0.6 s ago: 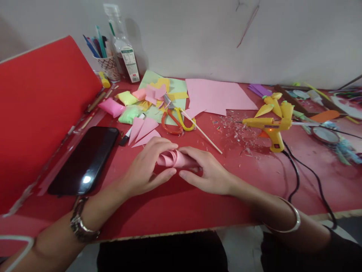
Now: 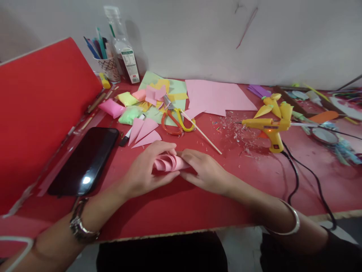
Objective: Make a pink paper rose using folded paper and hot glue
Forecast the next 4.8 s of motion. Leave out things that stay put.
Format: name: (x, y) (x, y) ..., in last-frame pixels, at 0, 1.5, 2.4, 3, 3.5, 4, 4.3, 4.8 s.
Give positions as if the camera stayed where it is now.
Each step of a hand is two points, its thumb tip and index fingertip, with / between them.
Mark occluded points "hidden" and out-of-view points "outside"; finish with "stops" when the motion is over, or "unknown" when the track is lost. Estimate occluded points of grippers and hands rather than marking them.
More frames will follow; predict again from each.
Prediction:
rolled pink paper rose: (171, 162) (171, 171) (173, 155) (169, 155) (171, 156) (171, 153) stops
left hand: (177, 168)/(177, 154) (180, 173)/(188, 160) (162, 148)/(169, 142) (166, 147)/(165, 143) (165, 150)/(165, 144) (166, 151)/(170, 141) (162, 147)/(168, 135) (159, 143)/(168, 133)
right hand: (178, 171)/(174, 163) (177, 171)/(174, 162) (177, 177)/(169, 181) (174, 178)/(174, 170) (177, 172)/(184, 173) (176, 170)/(176, 173) (177, 168)/(168, 170) (179, 165)/(166, 174)

